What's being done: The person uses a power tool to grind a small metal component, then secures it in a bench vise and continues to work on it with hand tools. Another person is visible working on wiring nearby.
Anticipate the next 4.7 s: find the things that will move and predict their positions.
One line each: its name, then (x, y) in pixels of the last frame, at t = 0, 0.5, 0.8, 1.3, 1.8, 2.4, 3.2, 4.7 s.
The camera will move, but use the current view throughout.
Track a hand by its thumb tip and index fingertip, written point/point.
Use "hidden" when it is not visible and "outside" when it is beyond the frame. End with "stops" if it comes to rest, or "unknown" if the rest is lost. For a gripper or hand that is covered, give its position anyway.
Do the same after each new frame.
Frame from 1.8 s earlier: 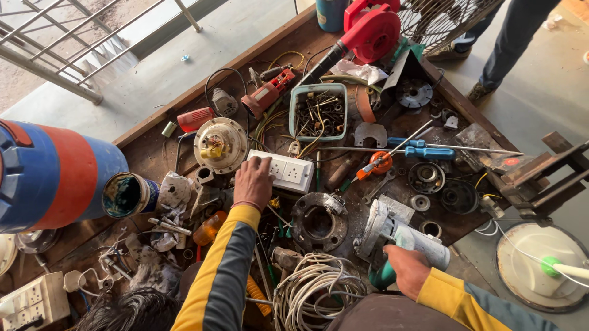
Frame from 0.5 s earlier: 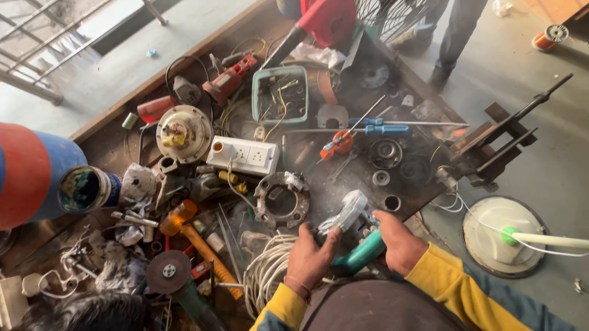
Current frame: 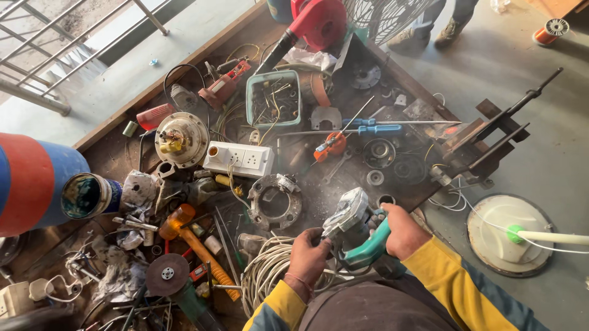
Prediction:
right hand: (383, 204)/(379, 212) (390, 200)/(388, 210) (391, 201)/(391, 212) (391, 202)/(390, 212) (393, 202)/(392, 213) (392, 202)/(390, 213) (391, 202)/(389, 213) (390, 203)/(386, 212)

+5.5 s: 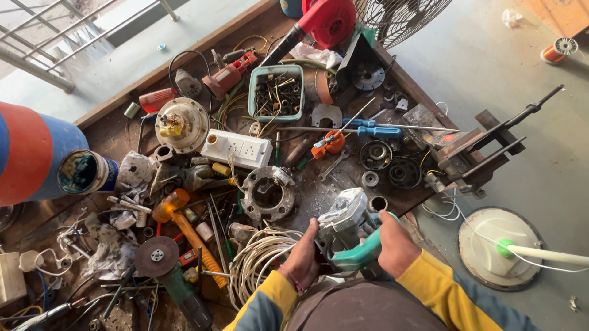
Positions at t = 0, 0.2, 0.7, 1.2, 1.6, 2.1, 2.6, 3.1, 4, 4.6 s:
teal and silver power cutter: (351, 228) (354, 225) (359, 228) (397, 243) (368, 224) (350, 225) (353, 224) (355, 219) (356, 219) (353, 223)
left hand: (314, 219)/(343, 227) (313, 221)/(338, 220) (322, 241)/(328, 221) (354, 250)/(362, 233) (333, 242)/(335, 218) (335, 258)/(320, 225) (339, 258)/(322, 226) (331, 252)/(317, 229) (348, 250)/(325, 220) (344, 254)/(319, 226)
right hand: (382, 209)/(371, 215) (382, 215)/(368, 219) (368, 233)/(352, 234) (410, 257)/(399, 254) (376, 235)/(366, 232) (365, 219)/(354, 219) (372, 216)/(363, 217) (377, 214)/(371, 217) (384, 226)/(374, 221) (378, 210)/(371, 214)

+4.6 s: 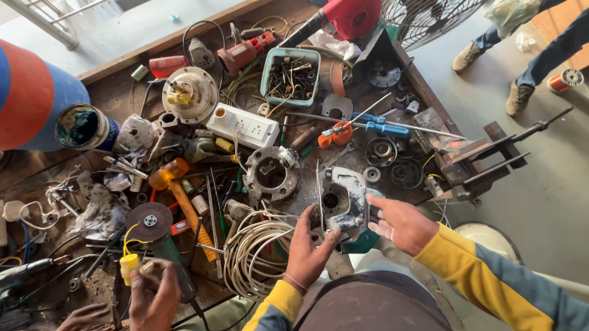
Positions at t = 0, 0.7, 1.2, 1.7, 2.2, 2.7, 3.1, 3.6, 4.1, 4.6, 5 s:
teal and silver power cutter: (350, 207) (346, 197) (346, 195) (346, 196) (347, 196) (348, 196) (349, 196) (349, 196) (349, 196) (349, 198) (341, 207)
left hand: (338, 233)/(316, 205) (358, 213)/(328, 194) (359, 209)/(331, 193) (360, 209)/(333, 193) (361, 209)/(334, 194) (362, 210)/(335, 197) (362, 211)/(335, 197) (364, 212)/(334, 196) (363, 211)/(333, 195) (341, 198)/(324, 189) (292, 165)/(269, 139)
right hand: (375, 198)/(366, 202) (354, 198)/(353, 204) (352, 199)/(354, 205) (353, 199)/(355, 205) (354, 199)/(357, 204) (356, 199)/(359, 204) (357, 199)/(360, 204) (358, 199)/(358, 203) (358, 199)/(359, 202) (358, 198)/(357, 204) (365, 200)/(361, 206)

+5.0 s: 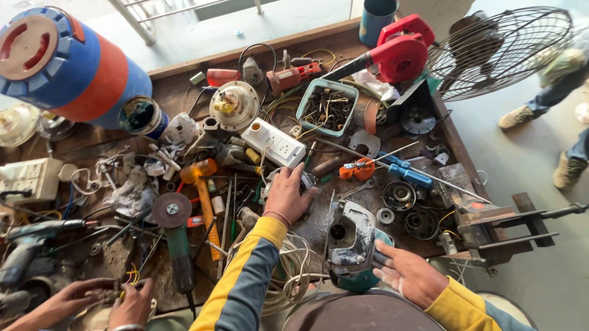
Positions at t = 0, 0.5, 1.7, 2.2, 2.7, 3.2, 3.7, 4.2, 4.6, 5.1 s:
small metal gear and bearing housing: (305, 180) (272, 149) (280, 148) (293, 165) (284, 162) (285, 162) (281, 158) (289, 160) (293, 163) (294, 162)
left hand: (315, 191)/(299, 162) (290, 166)/(279, 148) (293, 164)/(282, 144) (298, 165)/(287, 142) (270, 155)/(287, 155) (292, 158)/(280, 139) (293, 165)/(285, 143) stops
right hand: (380, 243)/(375, 248) (408, 278)/(400, 279) (405, 298)/(398, 299) (404, 295)/(398, 294) (400, 286)/(393, 287) (363, 248)/(364, 253) (371, 251)/(367, 254) stops

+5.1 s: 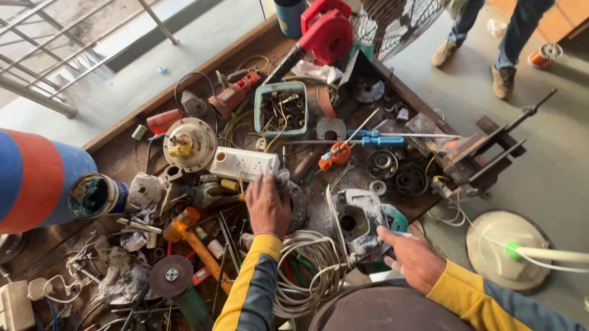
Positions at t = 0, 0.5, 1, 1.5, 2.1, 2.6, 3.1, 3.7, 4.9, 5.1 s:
teal and silver power cutter: (364, 226) (362, 228) (366, 222) (366, 218) stops
small metal gear and bearing housing: (281, 181) (278, 196) (341, 235) (345, 245) (342, 249) (341, 250) (343, 248) (351, 247) (346, 251) (345, 253)
left hand: (285, 184)/(265, 168) (273, 200)/(284, 192) (346, 242)/(342, 228) (349, 252)/(346, 239) (347, 255)/(340, 244) (349, 259)/(339, 244) (349, 258)/(337, 244) (345, 244)/(345, 237) (340, 232)/(347, 247) (340, 234)/(346, 244)
right hand: (381, 231)/(381, 235) (389, 231)/(386, 236) (354, 219)/(349, 228) (350, 230)/(346, 240) (347, 229)/(352, 245) (347, 228)/(350, 245) (348, 226)/(350, 241) (348, 229)/(350, 244) (349, 228)/(351, 254) (348, 226)/(350, 254)

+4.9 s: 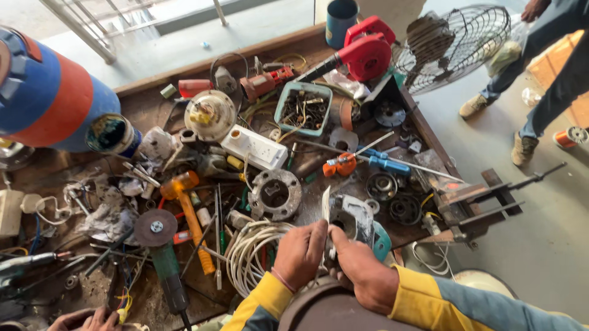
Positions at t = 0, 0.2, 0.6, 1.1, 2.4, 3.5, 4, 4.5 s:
small metal gear and bearing housing: (328, 246) (326, 248) (323, 252) (328, 255) (343, 247) (331, 242) stops
left hand: (328, 224)/(330, 241) (327, 226)/(330, 239) (320, 229)/(318, 247) (327, 231)/(321, 248) (340, 260)/(346, 241) (333, 258)/(325, 237) stops
right hand: (337, 228)/(331, 253) (336, 227)/(330, 253) (331, 234)/(326, 259) (338, 236)/(328, 261) (358, 236)/(349, 260) (346, 233)/(334, 253) (346, 231)/(333, 247) (343, 229)/(333, 251)

